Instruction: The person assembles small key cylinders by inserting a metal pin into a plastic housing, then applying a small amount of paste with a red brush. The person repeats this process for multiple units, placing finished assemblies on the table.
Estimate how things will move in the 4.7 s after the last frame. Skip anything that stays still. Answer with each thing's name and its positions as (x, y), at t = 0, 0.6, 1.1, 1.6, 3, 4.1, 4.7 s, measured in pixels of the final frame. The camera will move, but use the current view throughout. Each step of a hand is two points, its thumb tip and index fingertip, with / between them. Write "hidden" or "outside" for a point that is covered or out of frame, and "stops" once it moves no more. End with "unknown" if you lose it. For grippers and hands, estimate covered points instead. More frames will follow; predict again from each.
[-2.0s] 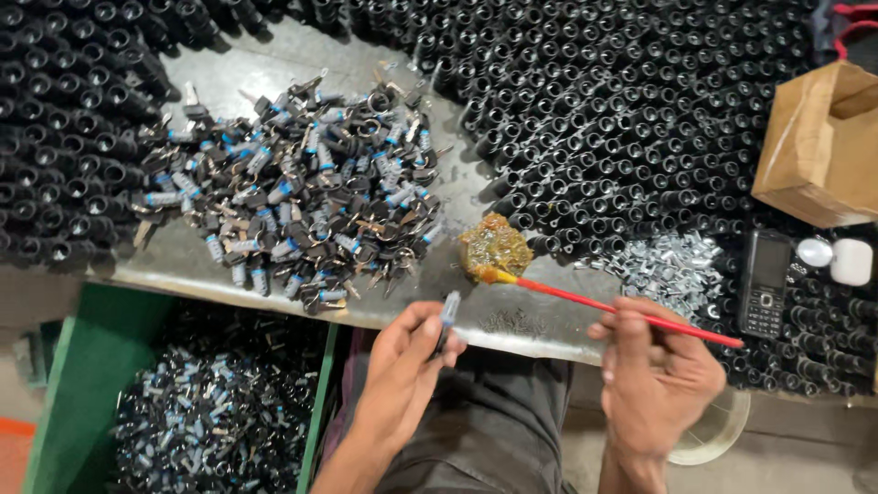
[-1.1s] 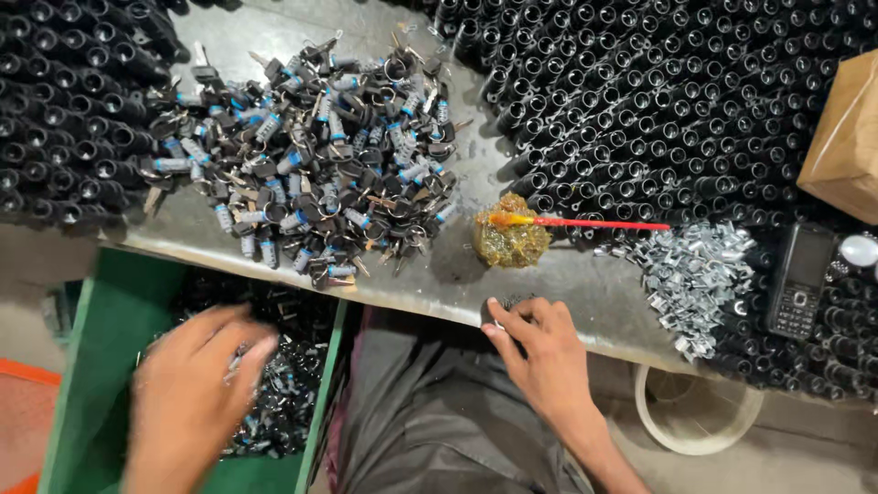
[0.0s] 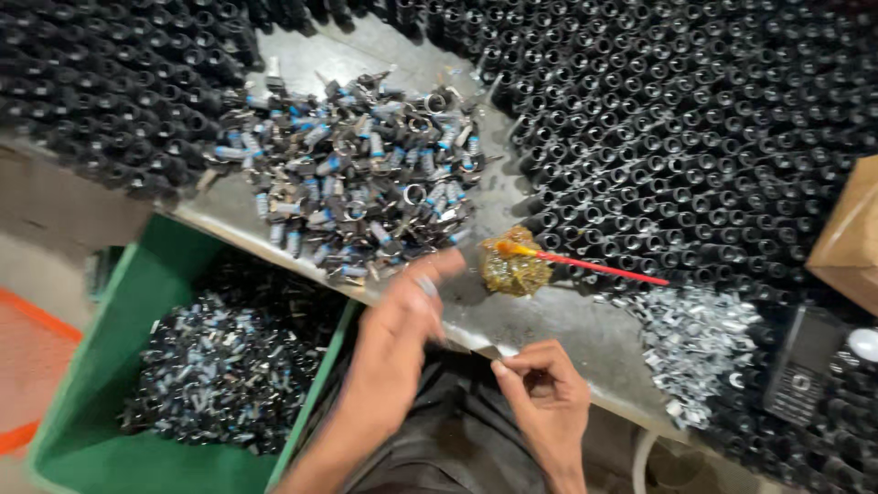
red paste brush: (583, 265) (583, 265) (583, 265) (657, 288) (582, 264) stops
gray lock cylinder with keys: (427, 290) (451, 370) (453, 390) (438, 362) hidden hidden hidden
gray lock cylinder with keys: hidden hidden hidden hidden (442, 248) (456, 373) (444, 365)
left hand: (418, 296)/(449, 276) (442, 375)/(461, 367) (441, 383)/(468, 374) (423, 364)/(431, 354) (434, 258)/(428, 245) (447, 374)/(467, 369) (428, 372)/(447, 356)
right hand: (499, 368)/(508, 363) (459, 386)/(468, 376) (515, 375)/(524, 348) (633, 283)/(628, 277) (473, 363)/(476, 334) (469, 388)/(479, 381) (621, 329)/(588, 294)

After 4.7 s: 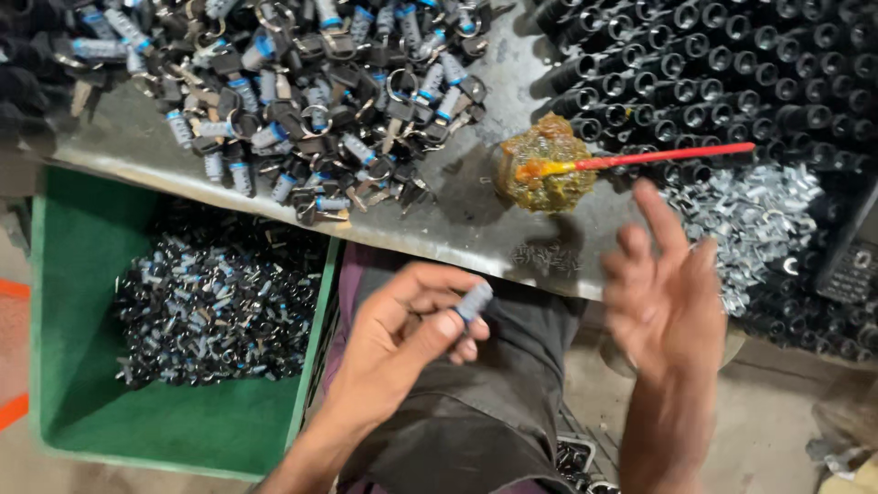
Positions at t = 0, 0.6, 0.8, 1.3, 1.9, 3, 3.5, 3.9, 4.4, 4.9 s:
red paste brush: (635, 158) (698, 240) (710, 248) (638, 159) (638, 159) (638, 159) (638, 159) (726, 214) (708, 253) (615, 188)
gray lock cylinder with keys: (469, 307) (498, 222) (490, 234) hidden hidden hidden hidden hidden hidden hidden
gray lock cylinder with keys: hidden hidden hidden hidden (375, 122) (478, 296) (475, 312) (471, 270) (491, 230) hidden
left hand: (453, 321)/(470, 295) (469, 239)/(486, 231) (470, 235)/(491, 225) (422, 90)/(420, 83) (383, 140)/(384, 128) (470, 304)/(482, 292) (460, 322)/(473, 304) (459, 282)/(463, 267) (460, 245)/(477, 237) (343, 309)/(340, 287)
right hand: (687, 238)/(638, 195) (728, 229)/(718, 222) (713, 236)/(707, 231) (546, 285)/(541, 266) (507, 296)/(484, 262) (491, 307)/(501, 297) (640, 261)/(612, 209) (714, 201)/(711, 191) (704, 247)/(692, 239) (550, 265)/(548, 244)

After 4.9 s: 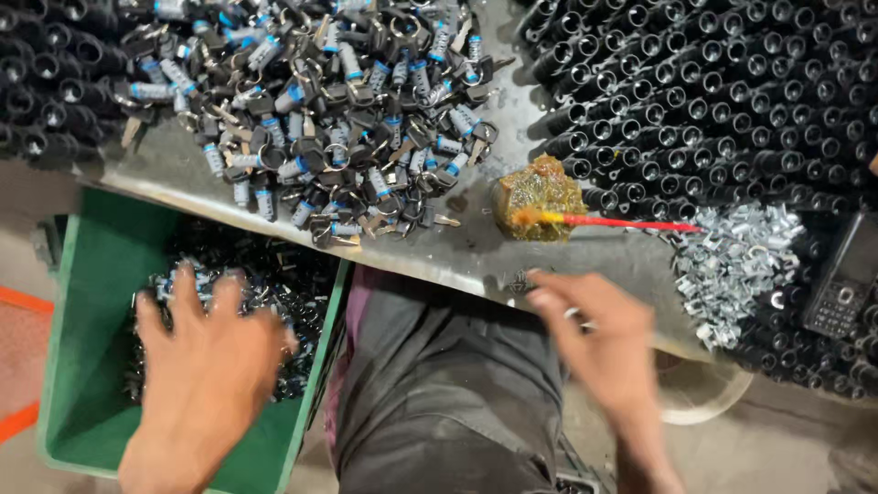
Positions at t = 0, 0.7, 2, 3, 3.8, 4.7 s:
red paste brush: (604, 222) (604, 222) (646, 207) (659, 237) (591, 228) (591, 228)
gray lock cylinder with keys: hidden (429, 289) (477, 295) hidden hidden hidden
gray lock cylinder with keys: hidden hidden hidden hidden (417, 178) (476, 329)
left hand: (351, 325)/(349, 305) (423, 286)/(448, 277) (459, 306)/(462, 288) (375, 285)/(367, 270) (395, 169)/(424, 187) (467, 337)/(481, 328)
right hand: (545, 291)/(544, 272) (498, 322)/(501, 307) (673, 235)/(660, 212) (663, 249)/(634, 239) (478, 311)/(485, 272) (488, 341)/(498, 334)

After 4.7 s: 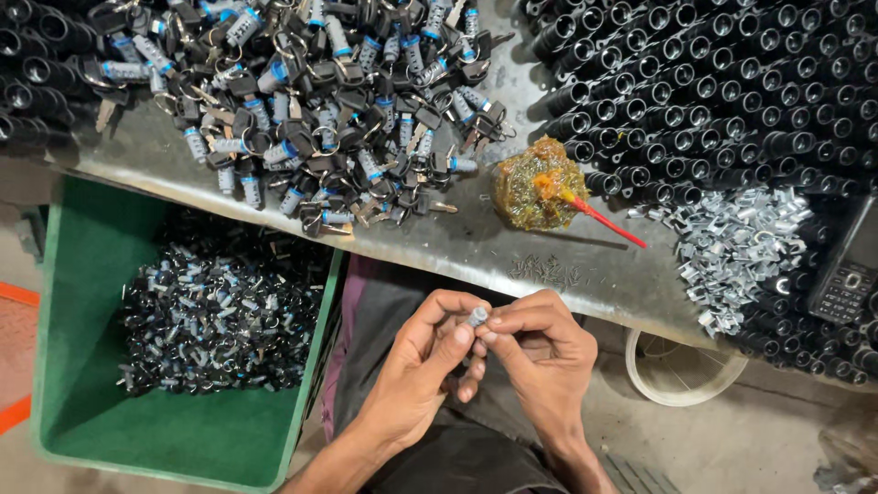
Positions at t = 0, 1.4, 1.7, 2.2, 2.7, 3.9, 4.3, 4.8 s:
red paste brush: (593, 214) (712, 291) (668, 257) (574, 253) (574, 253) (574, 253) (726, 288) (677, 278)
gray lock cylinder with keys: (475, 320) (496, 248) (484, 262) hidden hidden hidden hidden hidden
gray lock cylinder with keys: (460, 165) (460, 165) (460, 165) (461, 236) (463, 303) (459, 305) (495, 245) (488, 269)
left hand: (465, 328)/(479, 318) (467, 262)/(483, 254) (463, 262)/(490, 249) (452, 180)/(450, 167) (457, 313)/(470, 290) (446, 318)/(461, 298) (475, 255)/(490, 246) (470, 278)/(490, 264)
right hand: (487, 332)/(497, 324) (706, 282)/(699, 269) (659, 261)/(649, 255) (487, 299)/(495, 258) (506, 313)/(512, 309) (618, 283)/(581, 251) (696, 273)/(689, 265) (663, 265)/(657, 251)

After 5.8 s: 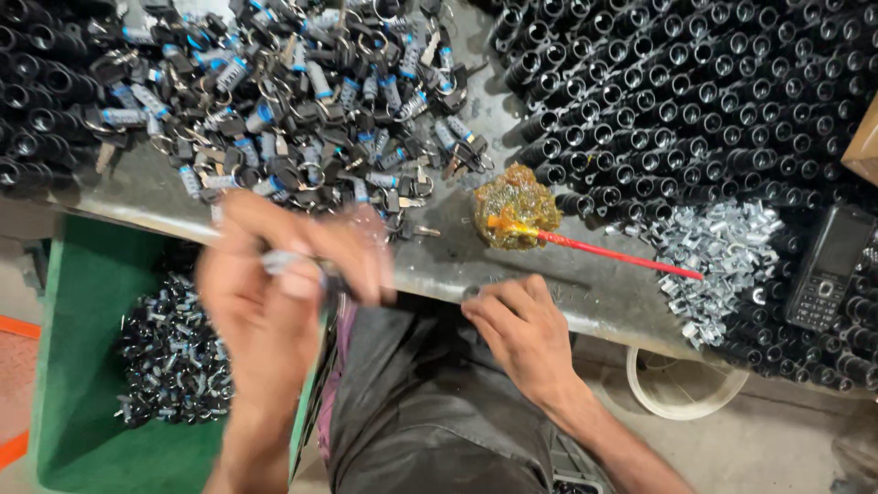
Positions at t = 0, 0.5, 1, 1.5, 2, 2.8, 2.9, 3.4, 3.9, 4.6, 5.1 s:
red paste brush: (595, 250) (595, 250) (595, 250) (595, 250) (595, 250) (595, 250) (666, 269) (652, 266) (583, 244) stops
gray lock cylinder with keys: (285, 265) (440, 316) (461, 299) (449, 288) (457, 322) (462, 305) (466, 277) (475, 261) (360, 308) (436, 305) (450, 317)
left hand: (359, 265)/(342, 249) (475, 334)/(478, 334) (473, 308)/(465, 314) (455, 292)/(457, 292) (452, 334)/(464, 315) (442, 324)/(456, 303) (445, 292)/(456, 278) (455, 262)/(479, 254) (345, 297)/(352, 290) (410, 302)/(428, 292) (429, 307)/(444, 298)
right hand: (472, 318)/(472, 302) (490, 342)/(504, 335) (487, 327)/(492, 319) (502, 316)/(509, 311) (468, 336)/(480, 328) (620, 273)/(608, 256) (639, 262)/(635, 251) (638, 263)/(633, 253) (457, 316)/(460, 282) (475, 330)/(481, 332) (489, 321)/(495, 329)

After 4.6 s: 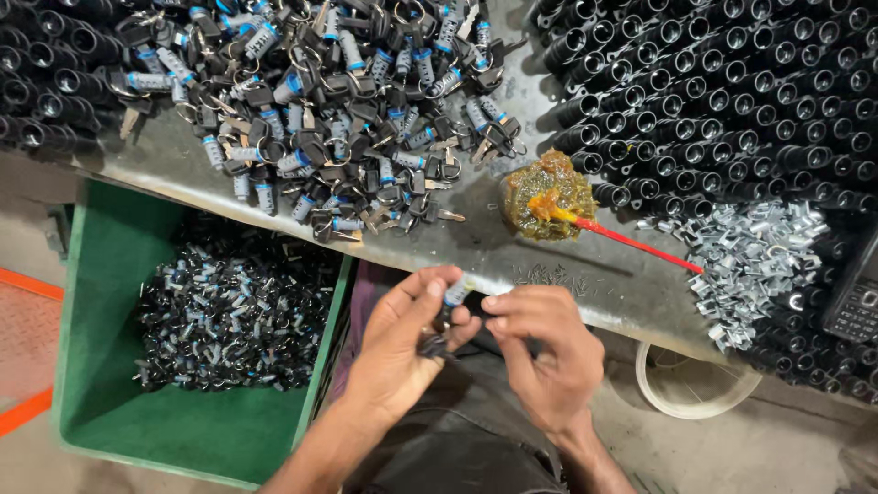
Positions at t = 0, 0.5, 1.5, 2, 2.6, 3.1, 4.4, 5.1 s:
red paste brush: (616, 239) (616, 239) (616, 239) (616, 239) (616, 239) (714, 288) (603, 238) (603, 238)
gray lock cylinder with keys: (457, 292) (472, 305) hidden hidden hidden hidden hidden hidden
gray lock cylinder with keys: hidden hidden hidden (478, 333) (481, 344) (494, 274) hidden hidden
left hand: (430, 288)/(449, 278) (451, 294)/(467, 286) (419, 178)/(411, 161) (465, 321)/(485, 322) (470, 323)/(500, 331) (473, 281)/(484, 272) (468, 132)/(475, 121) (488, 319)/(502, 337)
right hand: (497, 321)/(504, 323) (511, 312)/(518, 321) (515, 341)/(521, 333) (496, 338)/(512, 334) (511, 350)/(535, 310) (701, 279)/(694, 271) (500, 307)/(502, 283) (532, 281)/(542, 274)

